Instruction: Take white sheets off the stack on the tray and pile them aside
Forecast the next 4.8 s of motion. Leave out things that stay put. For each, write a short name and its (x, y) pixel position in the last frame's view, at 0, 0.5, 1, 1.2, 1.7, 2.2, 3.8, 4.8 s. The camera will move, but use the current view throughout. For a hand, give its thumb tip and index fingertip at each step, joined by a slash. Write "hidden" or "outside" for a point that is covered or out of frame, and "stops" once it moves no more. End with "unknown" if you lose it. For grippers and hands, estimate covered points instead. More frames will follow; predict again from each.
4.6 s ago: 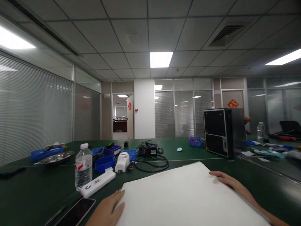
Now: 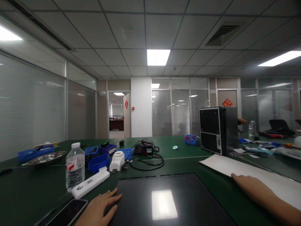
translucent grey sheet: hidden (200, 171) (175, 192) (164, 201) (164, 205) (165, 205) (165, 205) hidden
translucent white sheet: hidden hidden hidden hidden hidden hidden (194, 201) (165, 206)
right hand: (244, 182)/(231, 178) (225, 194)/(209, 188) unknown

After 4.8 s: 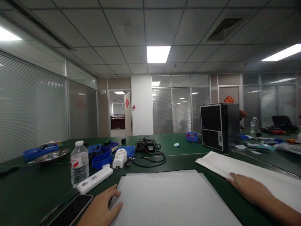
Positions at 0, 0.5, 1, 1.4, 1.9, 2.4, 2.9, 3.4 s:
opaque white sheet: (259, 176) (259, 176) (259, 176) (259, 176) (243, 179) (230, 182) (176, 199) (163, 198)
translucent white sheet: (249, 176) (219, 179) (181, 196) (165, 199) (162, 202) (162, 202) (162, 202) hidden
left hand: (118, 203)/(120, 194) (115, 204)/(122, 193) (119, 200)/(122, 193) (120, 203)/(124, 193) (117, 198)/(121, 191) (117, 200)/(121, 190) (119, 198)/(121, 190) (120, 201)/(121, 187)
right hand: (231, 178)/(232, 178) (210, 178)/(209, 173) (203, 201)/(198, 194) (204, 199)/(198, 196) unknown

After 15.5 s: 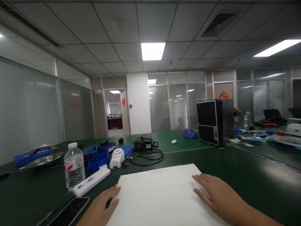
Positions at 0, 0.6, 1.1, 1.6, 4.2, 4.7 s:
black flat panel tray: hidden hidden hidden hidden (199, 190) (163, 198)
opaque white sheet: (162, 196) (171, 188) (172, 183) (174, 195) stops
left hand: (117, 198)/(119, 188) (116, 200)/(119, 189) (113, 206)/(122, 187) (117, 202)/(127, 189) (119, 198)/(120, 181) (121, 206)/(124, 190)
right hand: (197, 193)/(193, 179) (212, 176)/(204, 156) (218, 162)/(210, 166) (218, 167)/(213, 161) (220, 172)/(219, 165) (208, 190)/(204, 174)

